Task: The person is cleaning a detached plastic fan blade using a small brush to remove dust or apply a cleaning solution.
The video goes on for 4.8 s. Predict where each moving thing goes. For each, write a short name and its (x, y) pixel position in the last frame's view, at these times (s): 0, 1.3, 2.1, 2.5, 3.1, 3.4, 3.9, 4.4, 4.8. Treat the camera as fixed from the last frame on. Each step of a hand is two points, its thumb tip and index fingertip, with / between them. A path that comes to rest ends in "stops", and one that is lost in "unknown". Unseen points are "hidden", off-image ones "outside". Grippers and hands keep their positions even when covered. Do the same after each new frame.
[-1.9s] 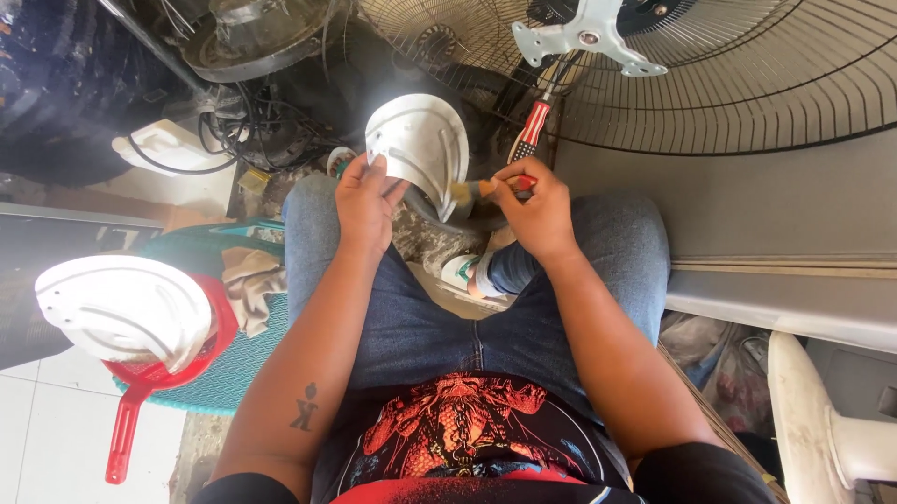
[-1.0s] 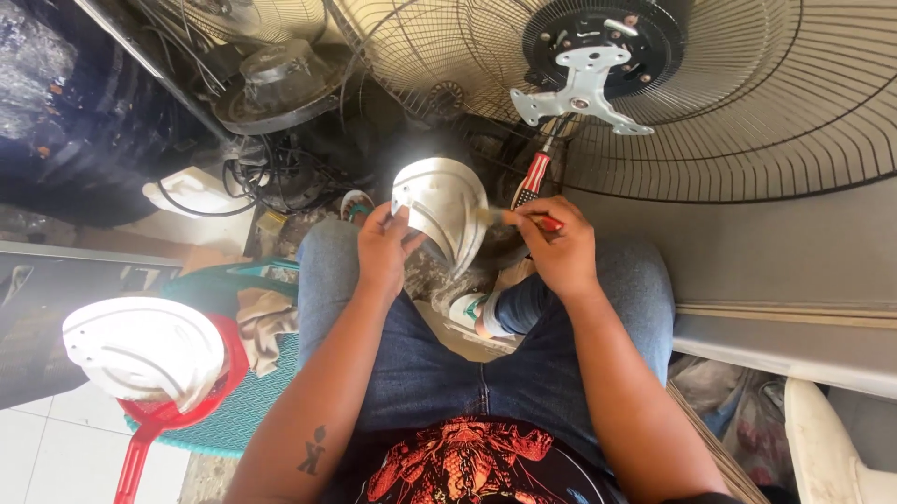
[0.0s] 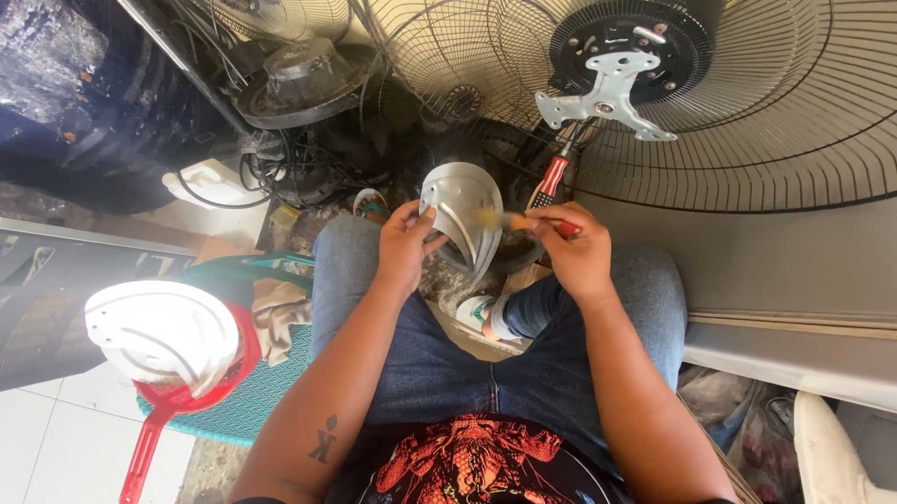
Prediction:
small red-tipped paintbrush: (528, 223) (509, 230) (510, 228) (512, 222) (515, 222) (524, 225) (527, 223) (506, 238) (516, 233)
right hand: (535, 225)/(529, 213) (518, 227)/(516, 213) (513, 229)/(510, 222) (518, 225)/(513, 218) (522, 226)/(515, 222) (527, 224)/(526, 215) (531, 223)/(529, 216) (514, 241)/(509, 237) (526, 231)/(522, 228)

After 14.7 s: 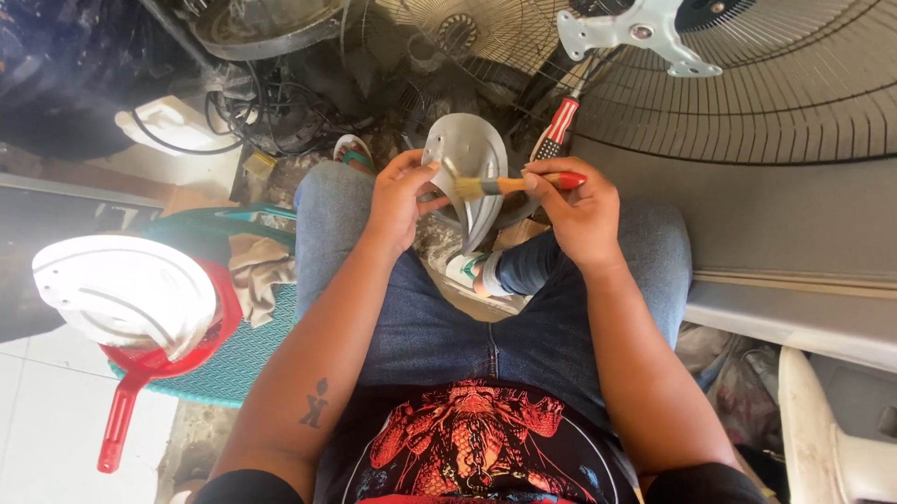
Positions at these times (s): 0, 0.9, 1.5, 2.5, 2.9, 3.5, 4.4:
small red-tipped paintbrush: (520, 183) (530, 177) (535, 170) (534, 174) (538, 167) (530, 177) (535, 176)
right hand: (527, 179)/(532, 168) (533, 171)/(539, 162) (533, 170)/(536, 161) (542, 168)/(546, 161) (538, 166)/(539, 155) (536, 175)/(539, 164) (537, 169)/(544, 154)

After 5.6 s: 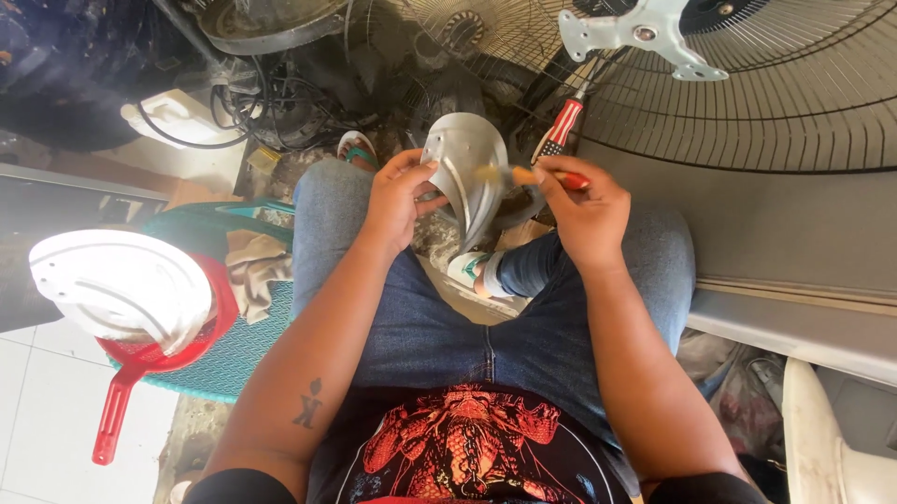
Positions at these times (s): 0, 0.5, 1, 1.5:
small red-tipped paintbrush: (531, 176) (519, 178) (528, 175) (502, 190)
right hand: (539, 177)/(544, 166) (522, 188)/(526, 183) (528, 180)/(530, 173) (513, 184)/(512, 179)

